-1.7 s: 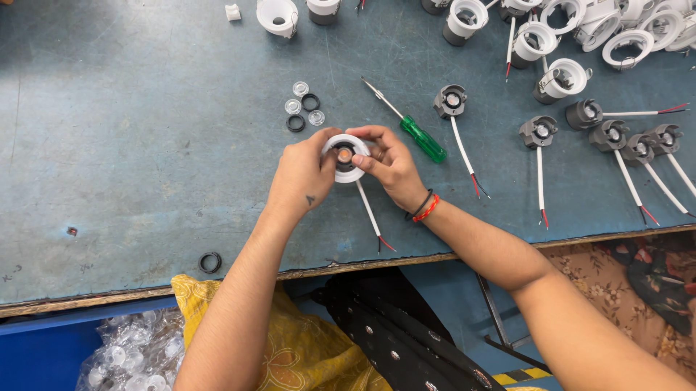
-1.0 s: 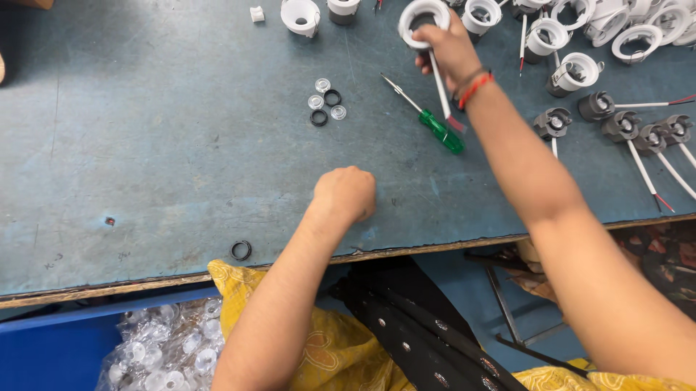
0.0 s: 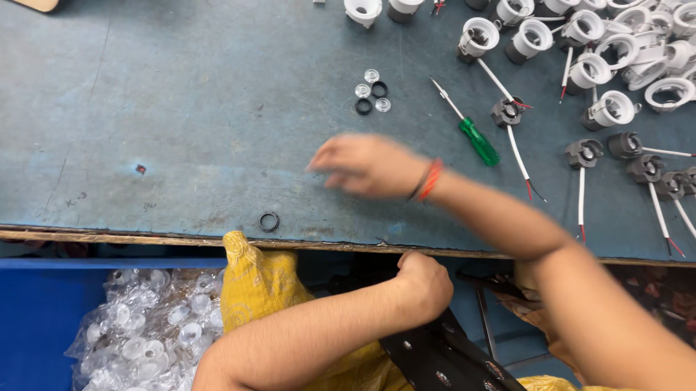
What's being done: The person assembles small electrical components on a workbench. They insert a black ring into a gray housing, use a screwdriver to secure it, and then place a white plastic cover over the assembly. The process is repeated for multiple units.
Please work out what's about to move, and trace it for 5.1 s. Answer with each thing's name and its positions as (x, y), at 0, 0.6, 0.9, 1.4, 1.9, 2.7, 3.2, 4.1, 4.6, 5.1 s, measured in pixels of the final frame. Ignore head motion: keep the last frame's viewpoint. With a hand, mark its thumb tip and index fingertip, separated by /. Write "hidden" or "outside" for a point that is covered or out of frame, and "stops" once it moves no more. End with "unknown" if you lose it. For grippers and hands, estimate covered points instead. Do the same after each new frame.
black plastic ring: (269, 222) (323, 190) (408, 95) hidden hidden (409, 94) (411, 102) stops
black plastic ring: (378, 89) (378, 89) (378, 89) (378, 89) (392, 100) (408, 102) stops
left hand: (426, 301)/(429, 293) (435, 300)/(438, 293) (430, 300)/(433, 291) (434, 291)/(435, 286) (430, 290)/(432, 286) stops
right hand: (338, 182)/(320, 166) (332, 203)/(334, 195) (404, 105)/(406, 99) (393, 112)/(389, 96) (401, 112)/(397, 99) (423, 90)/(417, 89) (423, 97)/(417, 91) (405, 116)/(404, 99) stops

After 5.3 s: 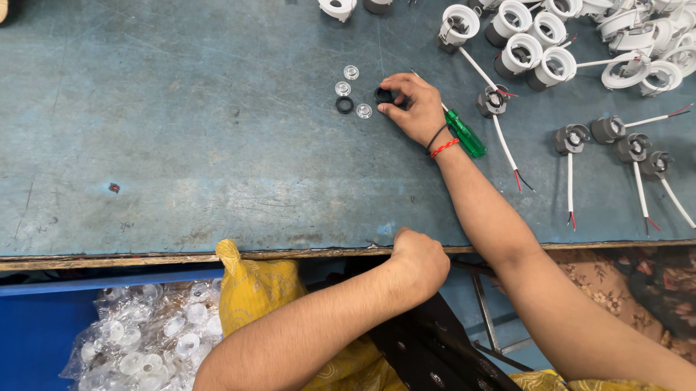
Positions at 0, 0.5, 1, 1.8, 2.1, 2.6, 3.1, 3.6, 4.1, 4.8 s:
black plastic ring: (345, 104) (345, 104) (339, 102) (346, 159) (337, 161) (339, 173) (342, 171) (381, 90) stops
left hand: (415, 284)/(420, 276) (422, 279)/(426, 273) (426, 275)/(428, 272) (422, 277)/(424, 274) (423, 278)/(426, 274) (423, 276)/(425, 272) (422, 276)/(423, 272) (420, 278)/(423, 273) stops
right hand: (381, 109)/(382, 87) (360, 118)/(361, 99) (338, 138)/(334, 122) (354, 149)/(344, 144) (350, 156)/(343, 147) (341, 188)/(336, 163) (347, 179)/(344, 159) (380, 101)/(386, 85) (379, 104)/(384, 83) (381, 107)/(379, 81)

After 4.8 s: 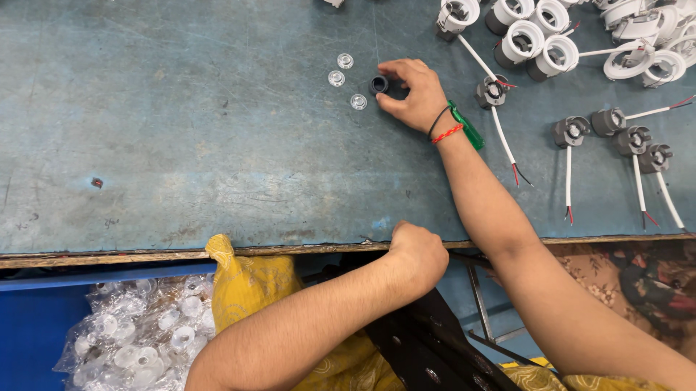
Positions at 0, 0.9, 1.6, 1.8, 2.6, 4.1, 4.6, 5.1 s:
left hand: (414, 276)/(418, 269) (413, 276)/(418, 269) (413, 277)/(417, 270) (413, 277)/(417, 270) (412, 278)/(416, 270) (413, 275)/(417, 270) (415, 240)/(414, 240) (326, 90)/(320, 61)
right hand: (380, 97)/(379, 70) (381, 94)/(381, 73) (382, 94)/(383, 83) (383, 95)/(381, 83) (383, 94)/(378, 81) (374, 91)/(373, 77) (382, 85)/(381, 72) (357, 117)/(357, 98)

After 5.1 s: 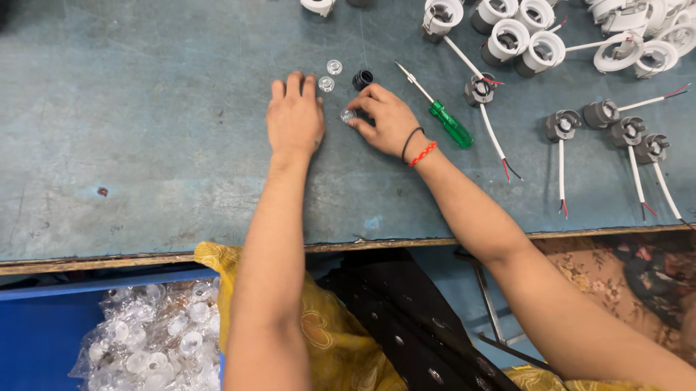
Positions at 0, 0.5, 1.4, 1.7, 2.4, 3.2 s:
small clear lens: (348, 115) (349, 129) (349, 102) (346, 106) (340, 113) (340, 113)
small clear lens: (326, 84) (333, 101) (334, 100) (339, 99) (336, 101) (346, 85)
gray housing with white wire: (562, 125) (562, 125) (562, 125) (562, 125) (562, 125) (510, 126)
left hand: (319, 101)/(311, 74) (335, 107)/(328, 92) (338, 99)/(330, 92) (339, 96)/(338, 92) (341, 99)/(331, 103) (381, 91)/(355, 89)
right hand: (350, 124)/(349, 106) (348, 136)/(354, 121) (353, 97)/(347, 90) (352, 99)/(349, 93) (451, 94)/(450, 84) (493, 113)/(500, 105)

